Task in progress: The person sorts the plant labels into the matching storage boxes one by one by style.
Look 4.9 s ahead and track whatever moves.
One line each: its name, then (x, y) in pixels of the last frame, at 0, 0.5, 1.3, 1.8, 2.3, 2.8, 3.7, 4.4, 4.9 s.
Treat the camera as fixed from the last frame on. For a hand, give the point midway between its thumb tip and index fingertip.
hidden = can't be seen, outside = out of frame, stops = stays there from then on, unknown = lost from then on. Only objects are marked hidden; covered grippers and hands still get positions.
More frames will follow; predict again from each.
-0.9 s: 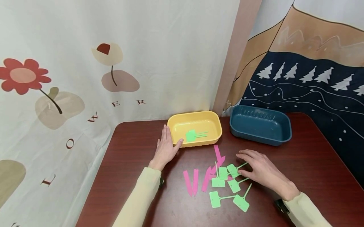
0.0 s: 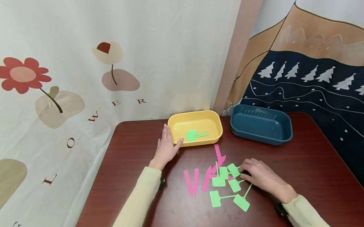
green T-shaped plant label: (224, 173) (225, 175) (228, 165) (228, 166) (229, 168) (229, 166) (214, 149) (199, 132) (193, 129)
right hand: (236, 176) (236, 177) (238, 174) (240, 173) (241, 170) (241, 168) (225, 152) (209, 135) (201, 130)

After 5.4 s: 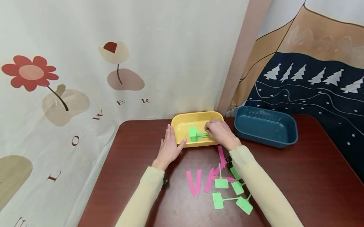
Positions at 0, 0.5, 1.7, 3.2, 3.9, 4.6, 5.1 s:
right hand: (202, 131) (201, 132) (226, 143) (241, 169) (243, 171) stops

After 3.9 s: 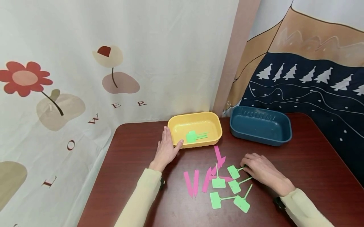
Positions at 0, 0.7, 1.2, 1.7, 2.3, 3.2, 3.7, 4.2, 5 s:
green T-shaped plant label: (234, 172) (234, 172) (234, 170) (234, 170) (233, 167) (228, 162) (218, 155) (213, 146) (198, 131)
right hand: (239, 170) (239, 170) (240, 170) (240, 170) (240, 169) (235, 164) (225, 157) (219, 147) (204, 132)

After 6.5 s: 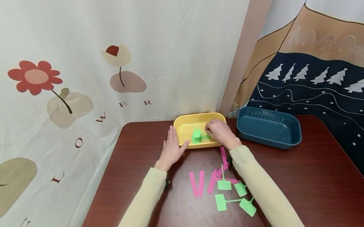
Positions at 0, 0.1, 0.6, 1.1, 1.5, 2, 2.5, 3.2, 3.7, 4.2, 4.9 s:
green T-shaped plant label: (224, 185) (224, 185) (224, 185) (224, 185) (224, 185) (224, 185) (224, 185) (225, 184) (225, 185) (220, 179) (220, 176)
right hand: (203, 132) (202, 132) (208, 130) (224, 142) (234, 158) (232, 170) (221, 176) (218, 178) (220, 178) (222, 178) (222, 175)

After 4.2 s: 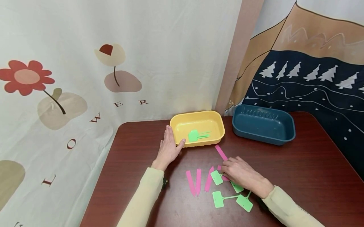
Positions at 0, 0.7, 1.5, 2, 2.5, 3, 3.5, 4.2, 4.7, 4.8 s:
green T-shaped plant label: (217, 177) (217, 174) (217, 171) (216, 165) (212, 158) (205, 144) (199, 133) (195, 132) stops
right hand: (219, 176) (219, 173) (219, 172) (218, 167) (214, 161) (208, 146) (201, 133) (198, 131) (196, 132) (195, 133)

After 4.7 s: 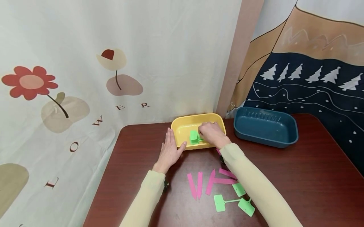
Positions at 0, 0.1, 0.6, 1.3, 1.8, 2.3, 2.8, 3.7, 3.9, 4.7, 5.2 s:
green T-shaped plant label: (239, 190) (239, 190) (239, 190) (239, 190) (239, 190) (239, 190) (239, 190) (242, 185) (246, 180) (249, 178) (249, 177)
right hand: (197, 135) (196, 135) (202, 134) (216, 145) (237, 156) (248, 172) (247, 182) (254, 181) (258, 179) (243, 178) (243, 179)

